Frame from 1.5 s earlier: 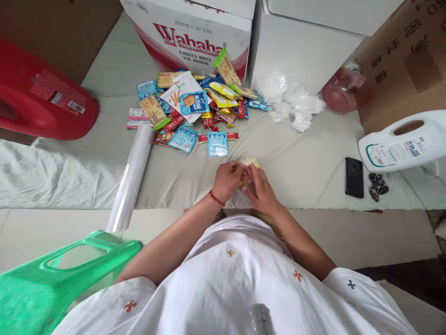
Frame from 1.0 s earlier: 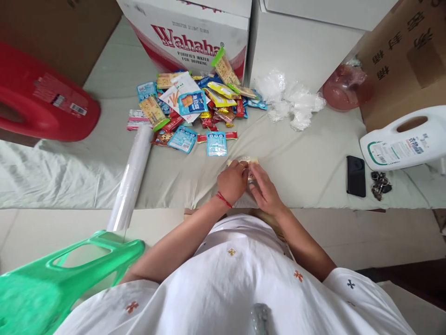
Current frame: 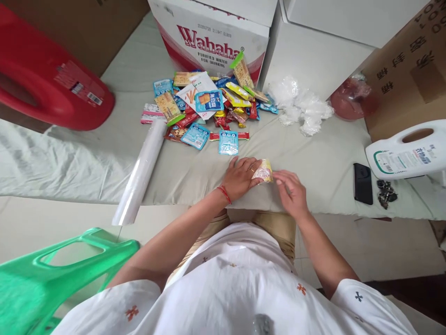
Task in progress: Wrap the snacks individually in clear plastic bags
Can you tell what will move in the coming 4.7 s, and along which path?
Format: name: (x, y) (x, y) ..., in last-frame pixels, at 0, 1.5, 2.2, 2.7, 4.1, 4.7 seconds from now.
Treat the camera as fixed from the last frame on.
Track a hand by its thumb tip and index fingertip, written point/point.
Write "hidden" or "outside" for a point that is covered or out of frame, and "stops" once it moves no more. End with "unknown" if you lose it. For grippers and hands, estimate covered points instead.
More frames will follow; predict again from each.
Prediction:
yellow snack packets wrapped in plastic: (262, 171) (258, 195) (296, 165) hidden (347, 92) (347, 92)
left hand: (261, 180)/(261, 162) (258, 176)/(253, 175) (270, 164)/(271, 150) (265, 154)/(267, 152) (265, 154)/(254, 144) (250, 138)/(244, 141)
right hand: (278, 182)/(269, 174) (261, 190)/(254, 188) (308, 163)/(299, 174) unknown

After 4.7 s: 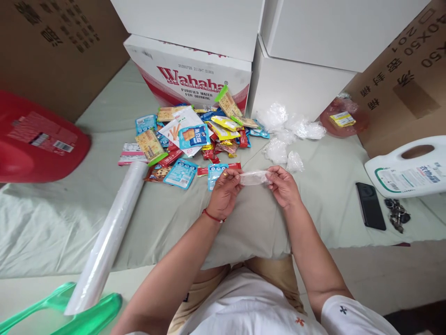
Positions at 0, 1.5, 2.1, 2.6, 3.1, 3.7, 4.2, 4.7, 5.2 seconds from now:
clear plastic sheet: (254, 178) (254, 188) (257, 196) (255, 199) (261, 206) (258, 203) (257, 201) (247, 209) (250, 210)
left hand: (242, 175)/(236, 177) (250, 180)/(240, 181) (249, 179)/(246, 182) (233, 169)/(249, 181) (253, 188)/(249, 191) (252, 182)/(247, 189) (249, 178)/(245, 185) (243, 174)/(248, 187) (254, 188)/(250, 193)
right hand: (266, 174)/(269, 173) (264, 197)/(265, 192) (276, 193)/(273, 190) (275, 188)/(275, 188) (272, 183)/(270, 183) (271, 182)/(270, 181) (273, 182)/(272, 177) (261, 191)/(258, 189) (260, 191)/(257, 184)

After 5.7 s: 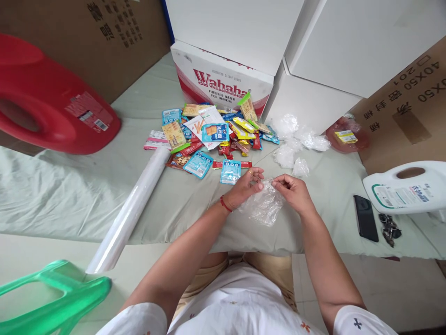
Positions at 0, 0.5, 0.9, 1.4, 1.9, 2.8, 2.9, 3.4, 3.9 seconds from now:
clear plastic sheet: (263, 203) (262, 206) (263, 208) (263, 198) (261, 198) (257, 186) (255, 190) (272, 198) (280, 204)
left hand: (265, 183)/(264, 175) (263, 175)/(258, 186) (270, 186)/(260, 179) (259, 172)/(254, 181) (261, 173)/(257, 182) (251, 166)/(249, 175) (251, 166)/(248, 175) (263, 180)/(257, 182) (263, 188)/(258, 192)
right hand: (271, 183)/(273, 185) (270, 184)/(268, 179) (266, 184)/(268, 186) (281, 187)/(280, 186) (271, 178)/(270, 179) (253, 197)/(253, 201) (262, 193)/(262, 197) (303, 182)/(305, 187) (319, 194)/(316, 197)

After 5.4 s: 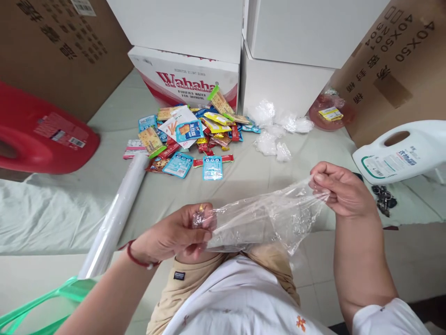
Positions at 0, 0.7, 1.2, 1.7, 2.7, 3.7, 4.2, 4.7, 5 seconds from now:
clear plastic sheet: (270, 221) (243, 181) (245, 192) (252, 202) (250, 206) (257, 202) (257, 199) (258, 202) (254, 208)
left hand: (219, 230)/(208, 228) (215, 196)/(206, 195) (216, 199)/(233, 175) (229, 201)/(239, 205) (206, 211)/(206, 219) (223, 230)/(225, 212) (199, 221)/(208, 218) (222, 190)/(228, 185) (235, 215)/(228, 190)
right hand: (310, 173)/(311, 177) (265, 166)/(268, 163) (261, 203)/(255, 203) (286, 190)/(272, 200) (283, 188)/(285, 189) (268, 157)/(262, 156) (208, 215)/(205, 200) (216, 242)/(210, 220) (226, 198)/(224, 198)

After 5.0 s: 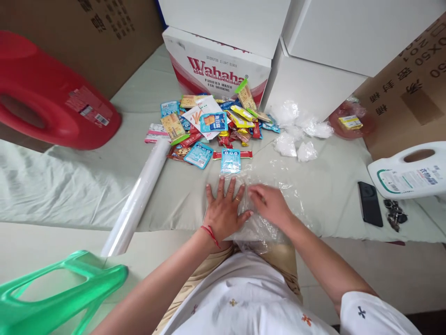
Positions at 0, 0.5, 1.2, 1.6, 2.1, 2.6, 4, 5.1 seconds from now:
blue snack packet: (231, 160) (241, 150) (255, 196) stops
blue snack packet: (199, 155) (199, 155) (199, 155) (193, 155) (259, 193) stops
blue snack packet: (213, 122) (213, 122) (213, 122) (213, 122) (213, 122) (213, 122) (260, 193) (260, 194)
right hand: (247, 194)/(243, 193) (244, 136)/(246, 140) (250, 173)/(248, 170) (195, 162)/(197, 156) (272, 196)/(255, 184) (276, 198)/(253, 194) (271, 197)/(274, 202) (270, 123)/(271, 128)

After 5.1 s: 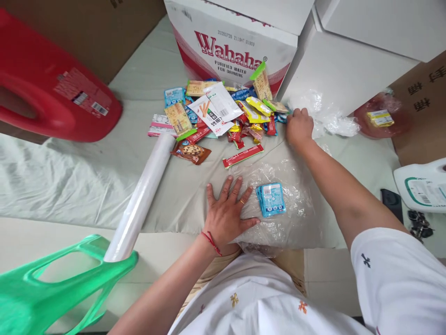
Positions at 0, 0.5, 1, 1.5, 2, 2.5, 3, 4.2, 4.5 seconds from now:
clear plastic sheet: (275, 205) (275, 205) (275, 205) (275, 205) (275, 208) (277, 208) (287, 208) (280, 210) (274, 201)
blue snack packet: (269, 202) (269, 202) (269, 202) (269, 202) (269, 202) (269, 202) (269, 202) (277, 211) (272, 200)
blue snack packet: (270, 200) (270, 200) (270, 200) (270, 200) (270, 200) (270, 200) (270, 200) (277, 211) (272, 200)
blue snack packet: (272, 198) (272, 198) (272, 198) (272, 198) (272, 198) (272, 198) (272, 198) (277, 210) (272, 200)
blue snack packet: (282, 117) (284, 117) (286, 124) (274, 196) (274, 197) (274, 197) (274, 197) (278, 211) (273, 200)
right hand: (287, 117)/(286, 122) (293, 123)/(292, 128) (291, 125)/(294, 132) (284, 196)/(286, 203) (249, 271)/(252, 245) (274, 250)/(267, 246) (298, 240)/(294, 248) (291, 207)/(293, 210) (275, 211)/(268, 206)

